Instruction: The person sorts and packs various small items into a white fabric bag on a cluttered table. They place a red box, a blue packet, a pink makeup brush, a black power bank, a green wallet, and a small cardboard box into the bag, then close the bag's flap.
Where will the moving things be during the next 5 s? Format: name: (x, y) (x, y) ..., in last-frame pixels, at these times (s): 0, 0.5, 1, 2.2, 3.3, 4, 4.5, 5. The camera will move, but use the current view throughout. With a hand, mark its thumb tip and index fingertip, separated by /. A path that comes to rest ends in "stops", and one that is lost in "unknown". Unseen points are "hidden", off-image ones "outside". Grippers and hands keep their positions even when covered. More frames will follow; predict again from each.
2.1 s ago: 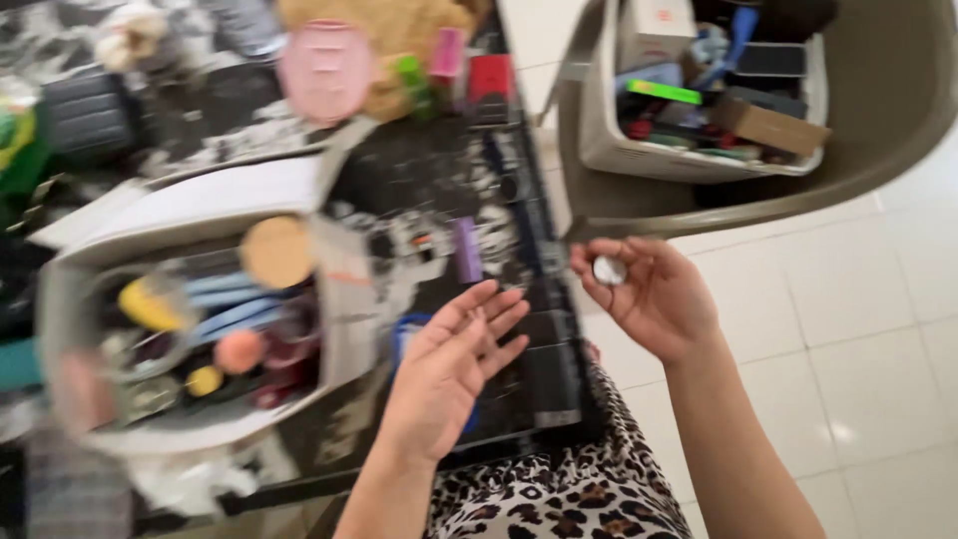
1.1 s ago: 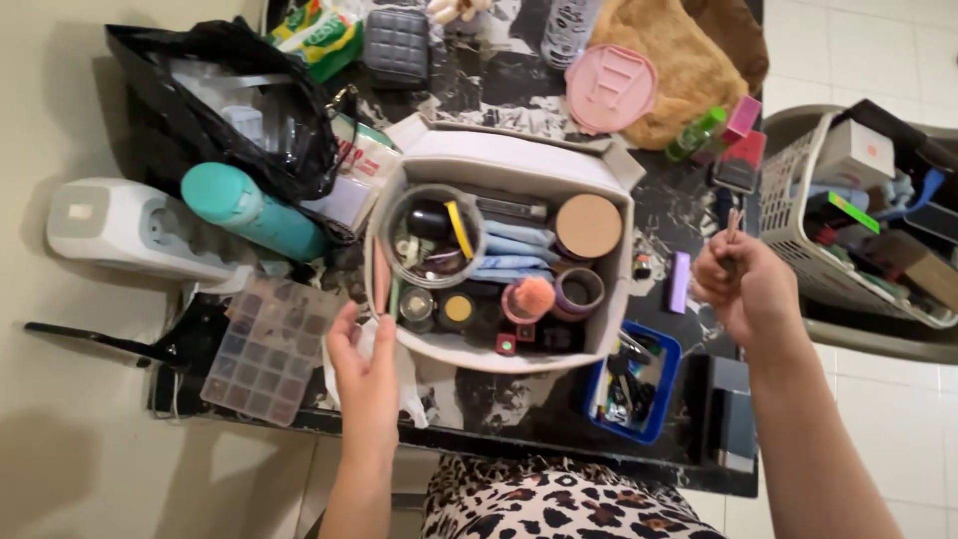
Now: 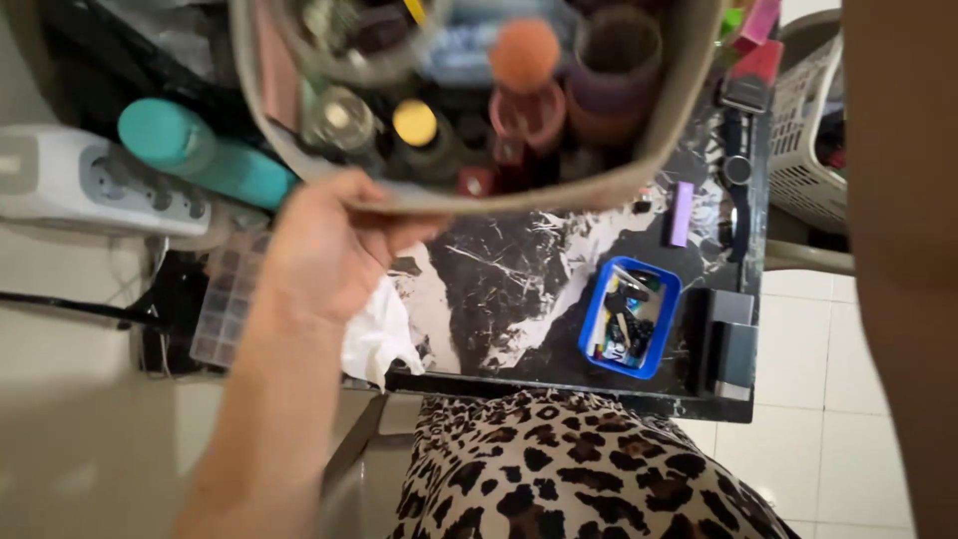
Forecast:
white fabric storage box with lid: (472, 75) (425, 7) (470, 212) (543, 229) (540, 239) stops
slim red cosmetic box: (476, 183) (447, 75) (474, 329) (526, 328) stops
slim red cosmetic box: (509, 157) (499, 49) (502, 301) (549, 317) stops
left hand: (372, 196)/(394, 191) (331, 83)/(315, 78) (402, 359)/(406, 368) (477, 345)/(473, 342) (428, 168)/(431, 168) (428, 196)/(422, 171) (403, 183)/(404, 192) (587, 239)/(579, 223)

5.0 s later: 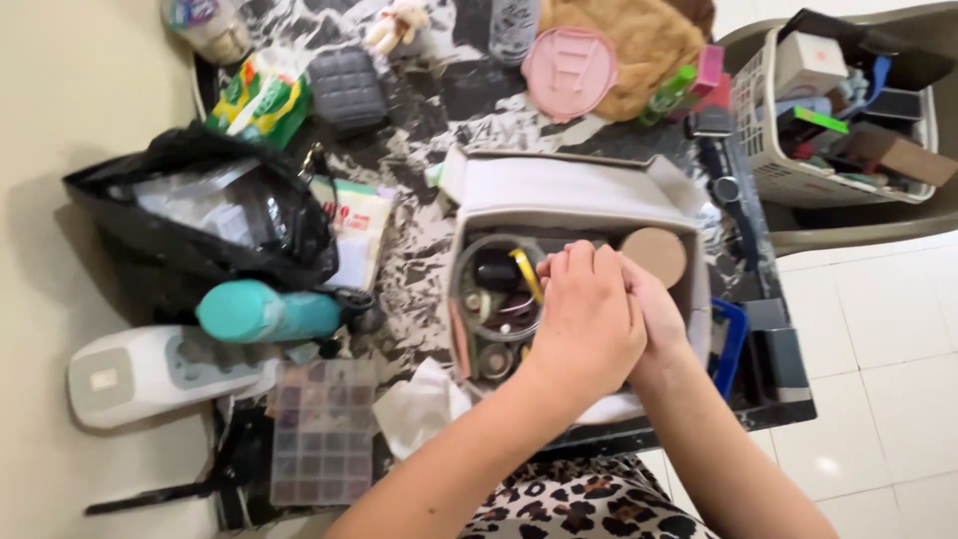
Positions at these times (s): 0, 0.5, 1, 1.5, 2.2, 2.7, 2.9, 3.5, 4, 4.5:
white fabric storage box with lid: (569, 292) (569, 292) (573, 309) (583, 309) (573, 305) stops
clear glass perfume bottle: hidden hidden hidden (573, 184) (560, 197) (472, 161) (470, 134) (610, 169) (608, 253) (592, 248)
stack of silver coins: hidden (742, 235) hidden hidden hidden hidden hidden hidden (822, 238) hidden
small pink hair clip: hidden (746, 212) hidden hidden (662, 280) (666, 283) (674, 276) (704, 226) (635, 185) (635, 185)
purple plastic organizer: (491, 198) (491, 198) (491, 198) (491, 198) (436, 183) (390, 170) (443, 162) (421, 167) stops
small mint green bottle: (437, 175) (437, 175) (437, 175) (437, 175) (437, 175) (413, 135) (397, 130) stops
left hand: (623, 299)/(612, 287) (454, 160)/(465, 133) (475, 122)/(465, 141) (520, 237)/(524, 288) (554, 226)/(576, 197) (471, 186)/(479, 160) (472, 157)/(476, 129) (628, 213)/(580, 122) (641, 291)/(580, 198) (609, 269)/(568, 229)
right hand: (611, 248)/(592, 257) (727, 204)/(717, 203) (685, 122)/(655, 150) (667, 255)/(692, 282) (659, 244)/(688, 274) (662, 247)/(687, 275) (671, 239)/(689, 276) (705, 220)/(679, 217) (826, 184)/(801, 204) (639, 186)/(633, 178)

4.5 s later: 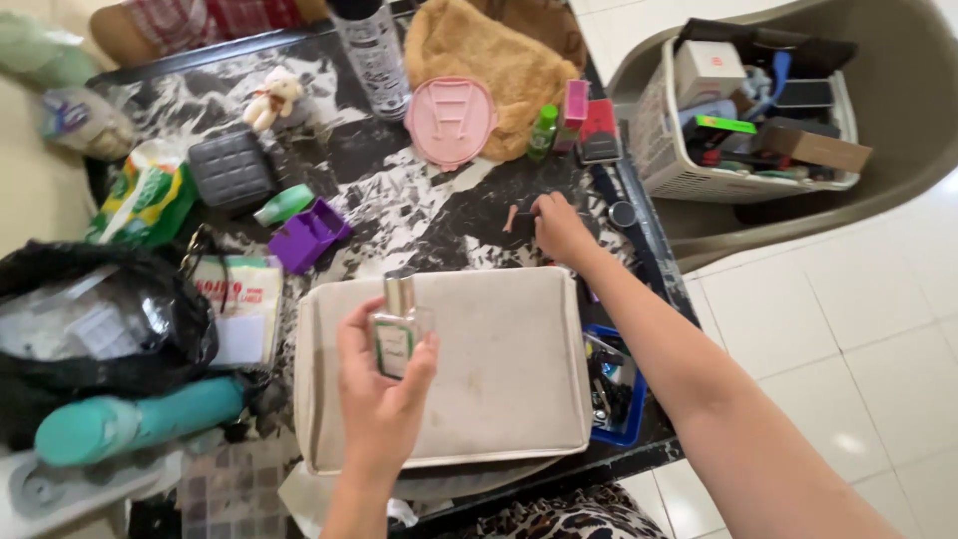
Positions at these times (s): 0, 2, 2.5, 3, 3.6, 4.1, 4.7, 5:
clear glass perfume bottle: (397, 332) (432, 316) (467, 374) (549, 359) (504, 407) (470, 413) (486, 379) (467, 404)
left hand: (430, 345)/(392, 307) (143, 335)/(447, 90) (403, 450)/(440, 401) unknown
right hand: (540, 219)/(534, 212) (477, 280)/(312, 146) (468, 337)/(461, 314) (571, 344)/(598, 305) (540, 409)/(564, 396) (498, 424)/(519, 403) (515, 379)/(500, 349) (487, 425)/(478, 378)

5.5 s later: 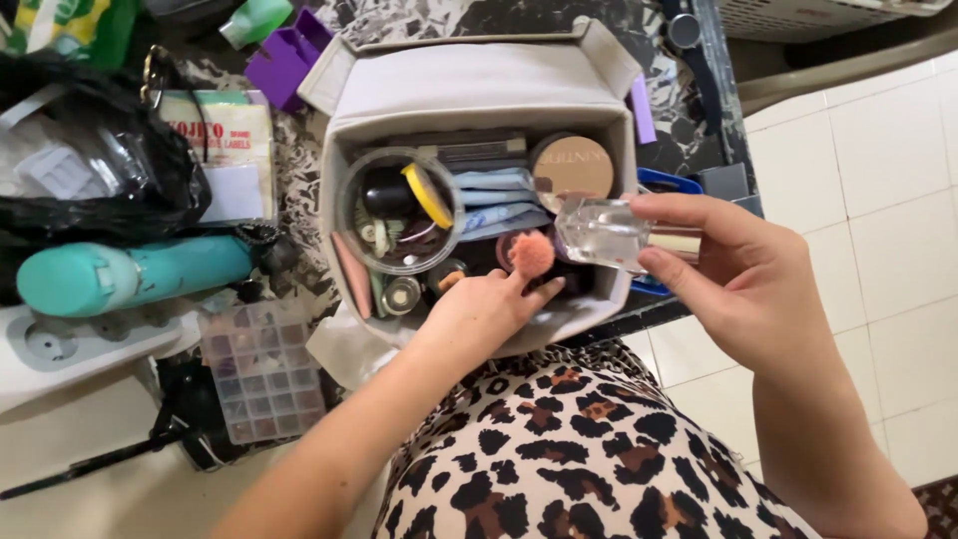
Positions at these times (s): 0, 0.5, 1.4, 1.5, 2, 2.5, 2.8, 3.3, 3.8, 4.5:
clear glass perfume bottle: (614, 235) (614, 293) (551, 294) (546, 294) (524, 294) stops
slim red cosmetic box: hidden hidden (395, 344) (395, 337) (444, 281) (476, 261) (479, 260) (483, 258) stops
slim red cosmetic box: hidden hidden hidden hidden hidden (561, 239) (580, 228) (628, 215) (646, 204) (477, 248)
left hand: (505, 310)/(556, 279) (489, 330)/(533, 295) (372, 383)/(357, 347) (373, 375)/(359, 337) (421, 326)/(428, 282) (465, 285)/(475, 231) (477, 282)/(495, 259) (465, 276)/(486, 263) (451, 317)/(465, 265) (461, 284)/(462, 280)
right hand: (647, 259)/(638, 205) (634, 314)/(605, 279) (534, 302)/(516, 295) (538, 307)/(534, 300) (527, 307)/(520, 290) (543, 267)/(556, 224) (590, 233)/(599, 198) (650, 222)/(656, 189) (668, 221)/(674, 181) (490, 261)/(484, 245)

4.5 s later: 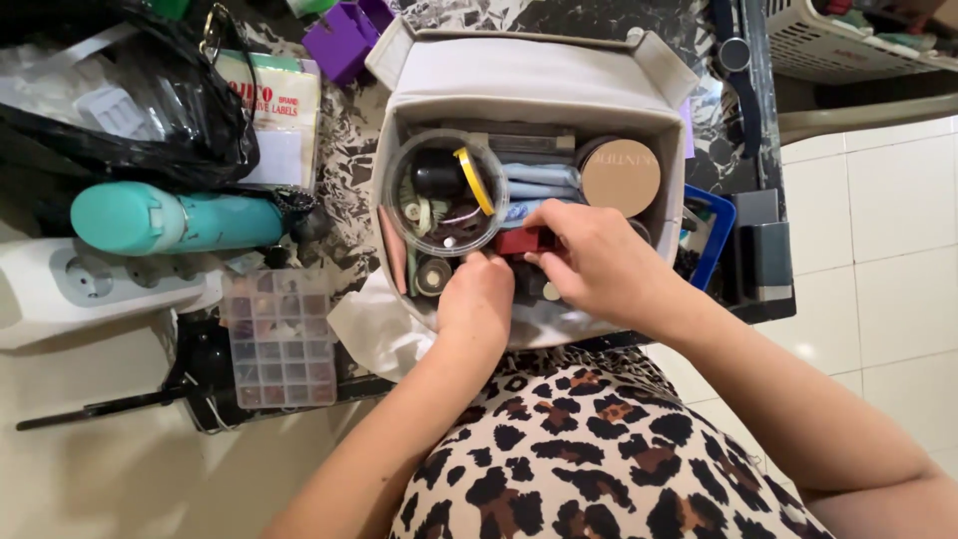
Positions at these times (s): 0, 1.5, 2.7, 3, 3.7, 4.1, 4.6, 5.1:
slim red cosmetic box: (522, 240) hidden (540, 253) (540, 253) (540, 253) (540, 253) hidden hidden
left hand: (485, 278)/(486, 275) (484, 289)/(482, 279) (476, 288)/(477, 296) (479, 286)/(477, 289) (471, 291)/(468, 286) (469, 293)/(465, 290) (709, 53)/(690, 56) (641, 14)/outside
right hand: (533, 254)/(530, 238) (503, 273)/(510, 274) (638, 143)/(642, 120) (675, 124)/(667, 104) (650, 74)/(633, 20) (629, 70)/(626, 58) (756, 39)/(778, 15) (707, 80)/(680, 83)

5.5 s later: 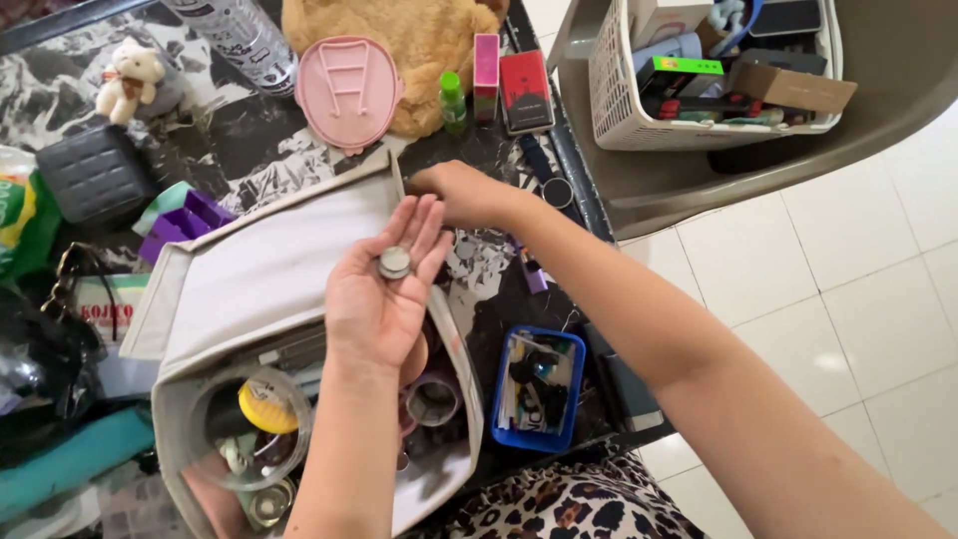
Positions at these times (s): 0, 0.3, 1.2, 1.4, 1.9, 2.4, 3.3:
stack of silver coins: (394, 264) (380, 260) (375, 271) (382, 280) (400, 307) (436, 366) hidden
left hand: (389, 240)/(413, 200) (371, 241)/(395, 201) (352, 235)/(356, 245) (332, 242)/(336, 274) (387, 271)/(424, 242) (418, 360)/(435, 321) outside
right hand: (426, 209)/(412, 204) (458, 231)/(437, 207) (492, 205)/(477, 199) (472, 262)/(462, 250) (470, 254)/(471, 240) (516, 312)/(471, 318) outside

